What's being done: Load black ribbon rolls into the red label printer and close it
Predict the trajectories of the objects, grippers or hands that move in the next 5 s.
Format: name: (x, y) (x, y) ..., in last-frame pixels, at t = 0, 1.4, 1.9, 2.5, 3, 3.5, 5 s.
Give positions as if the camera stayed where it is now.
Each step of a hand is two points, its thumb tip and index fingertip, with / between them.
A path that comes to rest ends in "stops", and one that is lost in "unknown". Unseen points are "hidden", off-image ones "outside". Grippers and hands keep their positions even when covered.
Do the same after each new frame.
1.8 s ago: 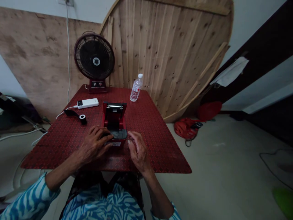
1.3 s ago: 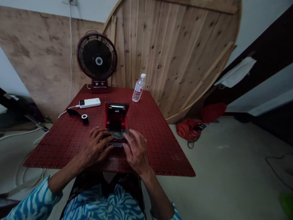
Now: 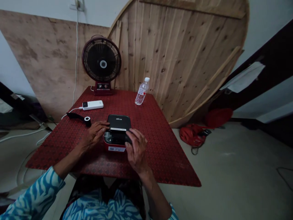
black ribbon roll with white core: (87, 121) (87, 121) (87, 121) (87, 121) (87, 121) (87, 121) (120, 146)
black ribbon roll with white core: hidden hidden hidden hidden (117, 125) (152, 128) (150, 132)
left hand: (104, 129)/(109, 130) (106, 135)/(108, 123) (105, 134)/(107, 125) (103, 130)/(107, 126) (104, 130)/(108, 127) (100, 132)/(101, 129) (88, 129)/(90, 125)
right hand: (127, 143)/(124, 133) (138, 145)/(136, 140) (142, 133)/(137, 130) (117, 132)/(115, 131) (117, 129)/(113, 123) (148, 127)/(151, 121) (132, 149)/(127, 143)

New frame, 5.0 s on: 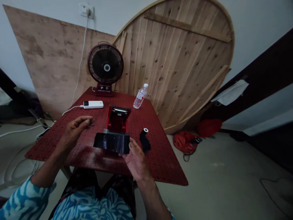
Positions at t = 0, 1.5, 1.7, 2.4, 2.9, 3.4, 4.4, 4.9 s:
red label printer with black lid: (118, 123) (118, 123) (118, 123) (118, 123) (119, 129) (119, 128) (117, 132) (117, 132)
black ribbon roll with white core: (117, 144) (112, 129) (111, 130) (112, 128) (117, 134) hidden hidden hidden
left hand: (92, 123)/(93, 120) (113, 125)/(117, 122) (112, 124)/(117, 124) (112, 125)/(118, 125) (114, 136)/(115, 136) (112, 142)/(114, 142) (109, 127)/(107, 120) (105, 132)/(107, 122)
right hand: (130, 143)/(126, 138) (142, 151)/(139, 147) (141, 152)/(137, 148) (141, 152)/(137, 149) (140, 153)/(136, 149) (135, 107)/(129, 109) (128, 129)/(129, 121) (130, 133)/(128, 129)

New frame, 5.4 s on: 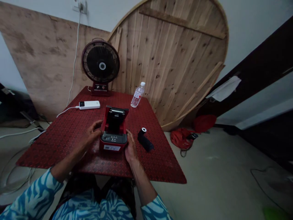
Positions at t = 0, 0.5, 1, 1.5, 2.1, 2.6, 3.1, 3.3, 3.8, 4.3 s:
red label printer with black lid: (114, 131) (116, 132) (118, 134) (114, 131) (120, 127) stops
black ribbon roll with white core: hidden hidden (118, 124) (84, 120) (85, 124) stops
black ribbon roll with white core: (143, 132) (143, 132) (143, 132) (143, 132) (143, 132) (145, 136) (130, 154) (125, 154) (122, 138) (122, 147)
left hand: (102, 130)/(103, 122) (118, 128)/(119, 128) (114, 128)/(118, 122) (87, 124)/(86, 119) (81, 129)/(80, 120) (91, 135)/(94, 129) (127, 154)/(129, 140) (125, 161)/(128, 139) (120, 147)/(118, 138) (121, 153)/(118, 147)
right hand: (128, 134)/(125, 130) (127, 134)/(125, 130) (128, 134)/(125, 130) (126, 135)/(125, 130) (149, 129)/(149, 122) (146, 134)/(146, 129) (134, 153)/(130, 144) (130, 148)/(128, 143) (129, 152)/(125, 148) (126, 155)/(125, 145)

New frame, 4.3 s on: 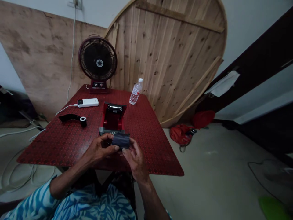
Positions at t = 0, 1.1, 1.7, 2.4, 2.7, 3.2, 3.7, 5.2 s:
red label printer with black lid: (113, 121) (113, 121) (113, 121) (116, 126) (112, 127) (113, 128) (111, 129) (103, 127)
black ribbon roll with white core: (120, 141) (112, 122) hidden hidden hidden hidden hidden hidden
left hand: (119, 147)/(117, 142) (109, 123)/(113, 120) unknown
right hand: (124, 149)/(123, 139) (133, 143)/(131, 140) (133, 144)/(130, 142) (131, 104)/(127, 103) (129, 119)/(125, 122) (125, 125)/(126, 120) (125, 126)/(125, 120) (119, 121)/(115, 120)

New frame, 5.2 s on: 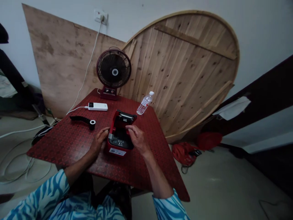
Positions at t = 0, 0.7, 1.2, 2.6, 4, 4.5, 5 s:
black ribbon roll with white core: (92, 125) (92, 125) (92, 125) (92, 124) (120, 149) (121, 156) (126, 167)
black ribbon roll with white core: hidden hidden (119, 128) (148, 138) stops
left hand: (108, 131)/(111, 128) (108, 131)/(111, 128) (108, 131)/(111, 128) (93, 127)/(87, 125) (115, 157)/(114, 145) (117, 162)/(115, 151) (120, 171)/(128, 150)
right hand: (129, 129)/(124, 128) (119, 133)/(115, 131) (119, 132)/(115, 127) (170, 147)/(168, 142) (123, 156)/(121, 147) (128, 162)/(123, 154) (131, 166)/(126, 148)

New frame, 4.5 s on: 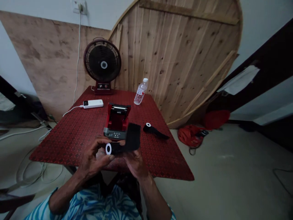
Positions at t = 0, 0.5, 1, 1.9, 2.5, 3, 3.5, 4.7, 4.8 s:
black ribbon roll with white core: (115, 149) (119, 158) (111, 143) (114, 119) (116, 123) (116, 125) (117, 123) hidden hidden
left hand: (111, 155)/(110, 144) (114, 163)/(122, 141) (110, 150)/(107, 139) (113, 124)/(112, 120) (116, 124)/(117, 119) (115, 126)/(116, 123) (116, 126)/(116, 121) (113, 144)/(115, 140) (112, 144)/(115, 139)
right hand: (123, 153)/(118, 146) (124, 156)/(119, 140) (121, 153)/(117, 149) (140, 149)/(137, 145) (141, 150)/(138, 147) (142, 149)/(138, 147) (142, 150)/(138, 147) (131, 114)/(127, 116) (129, 119)/(127, 118)

